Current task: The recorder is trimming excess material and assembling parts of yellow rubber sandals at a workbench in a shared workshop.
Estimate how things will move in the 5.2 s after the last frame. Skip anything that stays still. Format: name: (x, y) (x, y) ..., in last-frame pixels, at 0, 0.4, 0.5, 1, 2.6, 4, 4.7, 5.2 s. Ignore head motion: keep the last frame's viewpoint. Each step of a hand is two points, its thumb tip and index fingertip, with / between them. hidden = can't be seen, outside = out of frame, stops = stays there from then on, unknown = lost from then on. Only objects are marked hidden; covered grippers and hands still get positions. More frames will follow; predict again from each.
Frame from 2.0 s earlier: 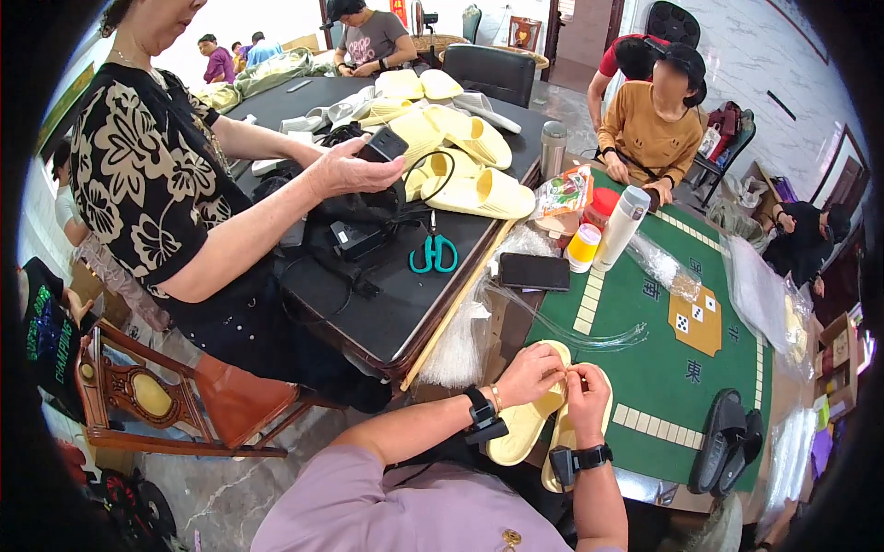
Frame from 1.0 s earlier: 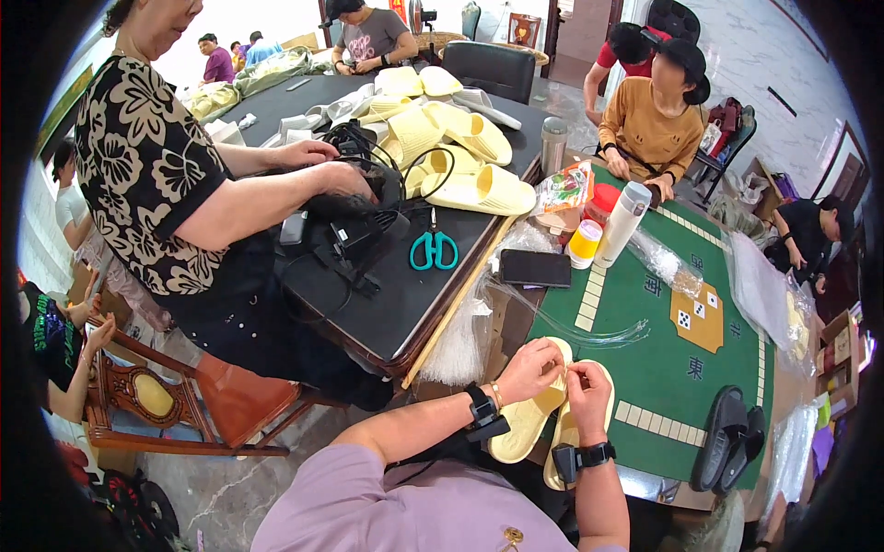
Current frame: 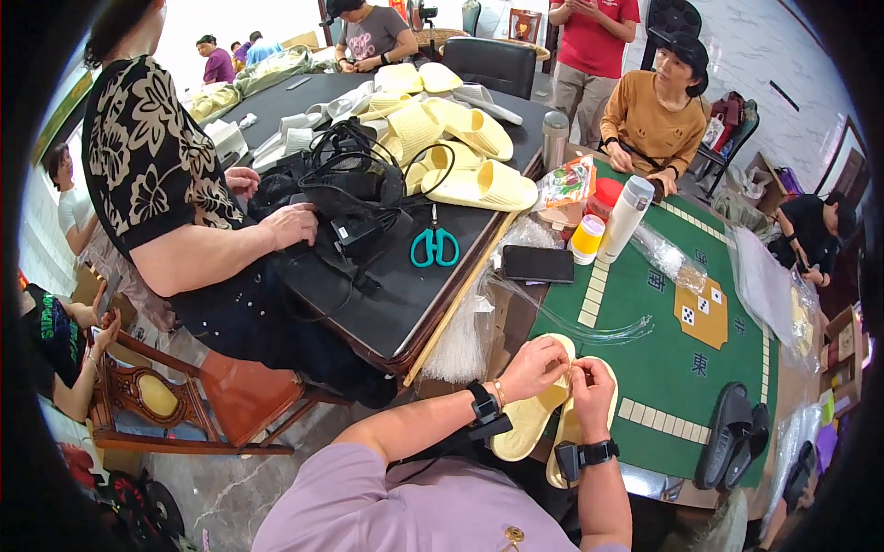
pair of yellow rubber sandals: (557, 408) (557, 408) (557, 408) (557, 408) (557, 408) (557, 408) (561, 402) (579, 400)
thin clear plastic tag fastener: (570, 363) (570, 363) (570, 363) (570, 363) (576, 361) hidden (523, 338) (398, 298)
right hand: (575, 369)/(575, 367) (575, 369)/(574, 366) (574, 369)/(573, 367) (577, 369)/(577, 367) (582, 368)/(582, 366) (606, 399)/(605, 395) (542, 412)/(571, 411) (569, 397)/(582, 394)

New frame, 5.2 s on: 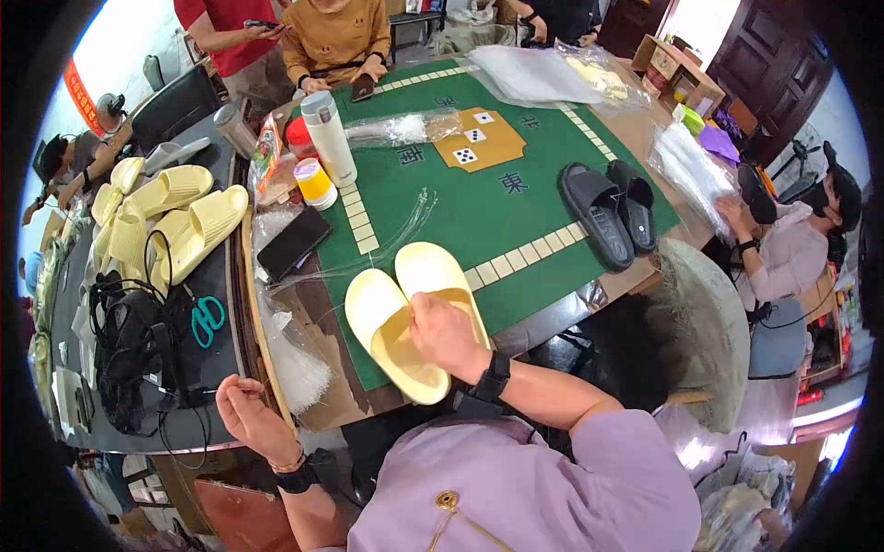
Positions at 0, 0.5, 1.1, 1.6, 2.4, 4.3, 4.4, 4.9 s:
pair of yellow rubber sandals: (418, 317) (418, 317) (474, 277) (532, 224) stops
thin clear plastic tag fastener: (209, 392) (235, 381) (199, 413) hidden hidden hidden hidden hidden
left hand: (230, 388)/(234, 374) (253, 381)/(260, 370) (214, 410)/(213, 392) (317, 349)/(322, 339) (287, 352)/(274, 324) (159, 386)/(132, 356) (156, 375)/(128, 346) (152, 331)/(119, 301)
right hand: (413, 320)/(421, 308) (414, 319)/(435, 309) (474, 269)/(487, 268) (504, 254)/(495, 233) (437, 338)/(439, 348) (496, 180)/(494, 196) (497, 179)/(501, 198) (495, 190)/(500, 208)

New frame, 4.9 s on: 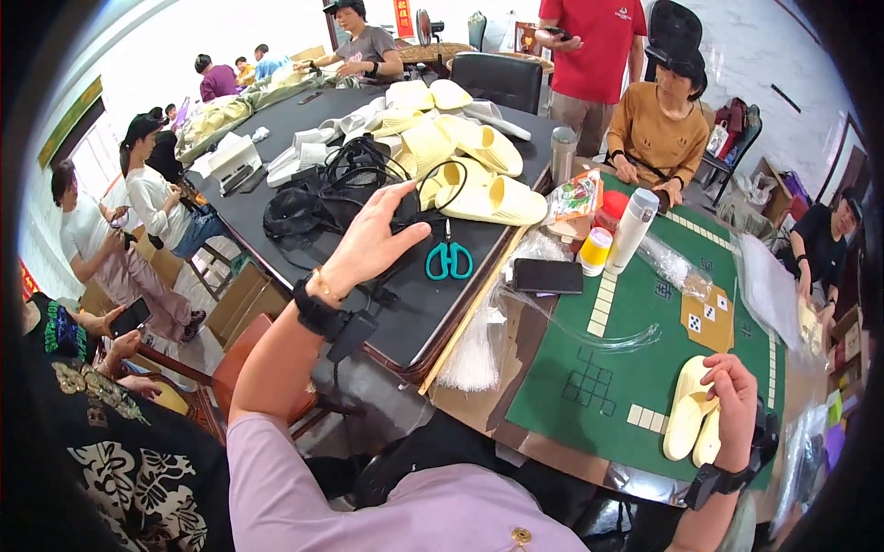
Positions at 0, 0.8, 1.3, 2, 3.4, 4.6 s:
thin clear plastic tag fastener: hidden hidden (735, 371) (729, 376) (669, 359) hidden
left hand: (422, 229)/(411, 180) (478, 210)/(470, 176) (510, 248)/(506, 227) (497, 245)/(490, 225) (470, 220)/(472, 196) (473, 274)/(477, 253)
right hand: (719, 371)/(711, 384) (727, 405)/(718, 413) (720, 414)/(712, 422) (710, 426)/(701, 432) (666, 388)/(664, 397) (638, 387)/(640, 392)

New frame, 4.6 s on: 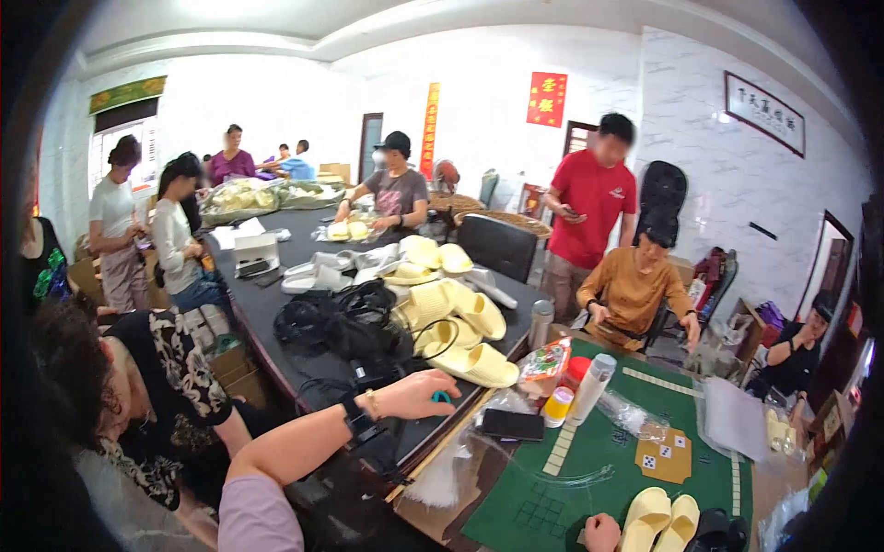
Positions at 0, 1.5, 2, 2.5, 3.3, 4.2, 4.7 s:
left hand: (451, 412)/(457, 396) (435, 431)/(445, 416) (442, 416)/(455, 395) (449, 403)/(454, 375) (432, 406)/(439, 381) (454, 417)/(466, 386) (455, 418)/(465, 391)

